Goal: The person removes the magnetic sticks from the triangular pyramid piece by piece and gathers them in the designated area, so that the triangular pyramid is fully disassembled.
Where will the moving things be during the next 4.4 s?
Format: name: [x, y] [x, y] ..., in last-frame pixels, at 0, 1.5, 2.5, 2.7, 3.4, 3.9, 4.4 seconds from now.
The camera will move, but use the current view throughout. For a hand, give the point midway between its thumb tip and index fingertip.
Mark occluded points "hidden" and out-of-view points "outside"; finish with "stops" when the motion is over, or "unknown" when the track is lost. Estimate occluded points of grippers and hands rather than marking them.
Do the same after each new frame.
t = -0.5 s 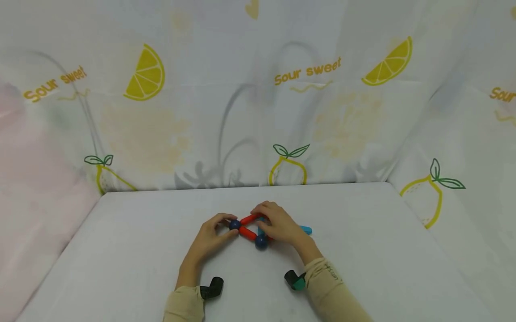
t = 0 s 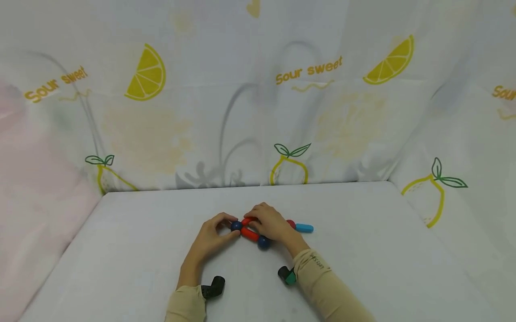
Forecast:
dark blue magnetic ball: [236, 226] [243, 202] stops
dark blue magnetic ball: [264, 242] [277, 239] [276, 239] [276, 239] [275, 243] [276, 248] [279, 255]
red magnetic stick: [250, 234] [259, 239] [260, 239] [260, 239] [227, 222] stops
red magnetic stick: [248, 221] [264, 218] [264, 218] [264, 218] [264, 218] [263, 223] [262, 231]
light blue magnetic stick: [280, 228] [280, 228] [280, 228] [280, 228] [280, 228] [279, 233] [277, 239]
light blue magnetic stick: [304, 228] [304, 228] [304, 228] [304, 228] [304, 228] [327, 240] [323, 238]
left hand: [234, 227] [239, 201] [259, 242] [258, 242] [227, 225] [228, 216] [260, 231]
right hand: [243, 221] [263, 239] [267, 241] [265, 242] [265, 245] [271, 228] [269, 228]

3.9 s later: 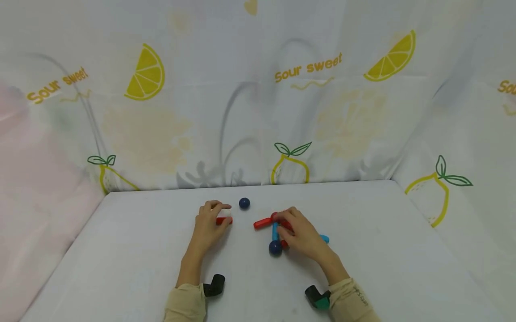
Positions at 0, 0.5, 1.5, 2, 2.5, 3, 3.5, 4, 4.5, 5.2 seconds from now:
dark blue magnetic ball: [275, 248] [278, 254] [278, 257] [279, 260] [278, 264] [281, 266] [283, 265] [283, 267] [282, 264] [279, 256]
red magnetic ball: [275, 217] [274, 223] [272, 226] [271, 227] [265, 233] [263, 235] [261, 237] [257, 223] [257, 201] [252, 207]
red magnetic stick: [262, 223] [261, 230] [225, 226] stops
light blue magnetic stick: [275, 232] [275, 238] [274, 241] [274, 243] [271, 248] [272, 251] [271, 252] [270, 253] [267, 249] [267, 248]
light blue magnetic stick: [323, 239] [321, 238] [322, 238] [322, 236] [315, 233] stops
red magnetic stick: [285, 244] [286, 249] [286, 250] [288, 251] [286, 253] [287, 255] [287, 256] hidden hidden [286, 247]
left hand: [228, 216] [260, 231] [224, 228] [219, 227] [252, 224] [264, 237] [260, 238] [256, 225] [256, 202] [264, 231]
right hand: [271, 227] [269, 227] [270, 227] [275, 232] [270, 235] [270, 235] [268, 238] [265, 252] [262, 251] [269, 257]

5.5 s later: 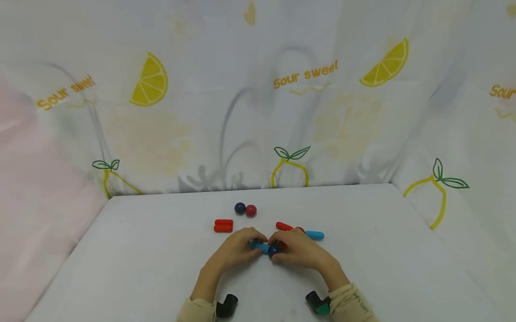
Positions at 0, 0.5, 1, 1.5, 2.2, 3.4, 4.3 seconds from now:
dark blue magnetic ball: [273, 251] [274, 247] [274, 246] [273, 245] [269, 245] [265, 209] [257, 217]
red magnetic ball: [299, 232] [302, 231] hidden hidden hidden hidden [289, 237]
light blue magnetic stick: [259, 247] [249, 247] [227, 236] [222, 234] stops
red magnetic stick: [285, 226] [288, 225] [285, 222] [288, 223] [286, 224] [276, 230] [275, 234]
light blue magnetic stick: [314, 235] [317, 236] [323, 238] [323, 243] [321, 246] [314, 246] [306, 237]
left hand: [260, 247] [251, 250] [229, 238] [223, 236] [266, 246] [262, 210] [270, 237]
right hand: [266, 253] [265, 248] [275, 242] [275, 244] [271, 244] [264, 251] [273, 255]

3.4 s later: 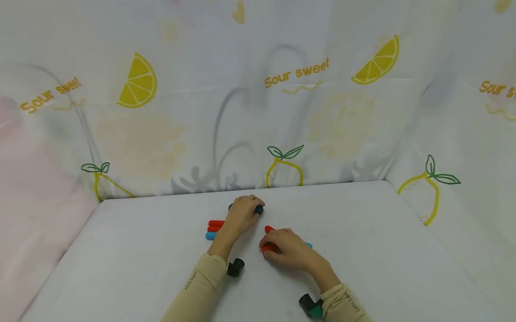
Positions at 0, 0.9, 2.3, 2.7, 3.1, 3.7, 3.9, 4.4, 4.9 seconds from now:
dark blue magnetic ball: [259, 209] [251, 218] stops
red magnetic ball: hidden [284, 237] [274, 245] [276, 243] [278, 243] [278, 246] [278, 247] [278, 250] [276, 252]
red magnetic stick: [270, 230] [269, 235] [262, 250] [264, 250] [265, 250] [259, 255] [242, 246] [215, 242] [216, 243]
light blue magnetic stick: [309, 245] [300, 237] [282, 233] [277, 228] [273, 230] [268, 236] [267, 237] [264, 243] [262, 246]
red magnetic stick: [269, 249] [272, 253] [284, 265] [292, 259] hidden hidden hidden [287, 247] [285, 248]
left hand: [256, 210] [264, 238] [259, 253] [263, 254] [264, 255] [257, 256] [241, 249] [213, 244] [219, 239]
right hand: [259, 252] [267, 256] [272, 261] [274, 247] [272, 244] [271, 248] [271, 248] [271, 251] [268, 253]

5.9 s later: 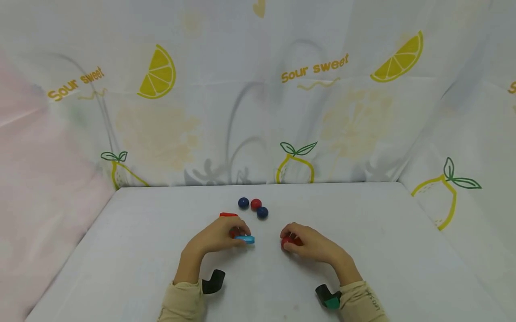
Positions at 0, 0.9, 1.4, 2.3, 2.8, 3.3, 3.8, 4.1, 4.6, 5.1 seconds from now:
red magnetic ball: [286, 243] [288, 245] [284, 247] [277, 244] [273, 219] [274, 213] stops
light blue magnetic stick: [245, 239] [226, 239] stops
red magnetic stick: [298, 241] [302, 242] [299, 247] [291, 245] [291, 248] [293, 249] [287, 247] [280, 250] [247, 247] [224, 245]
left hand: [243, 243] [222, 241] [247, 237] [275, 246] [272, 221] [272, 214] [280, 250] [274, 254] [237, 249] [215, 247]
right hand: [280, 243] [292, 246] [293, 249] [285, 250] [285, 251] [295, 253] [288, 251] [281, 255] stops

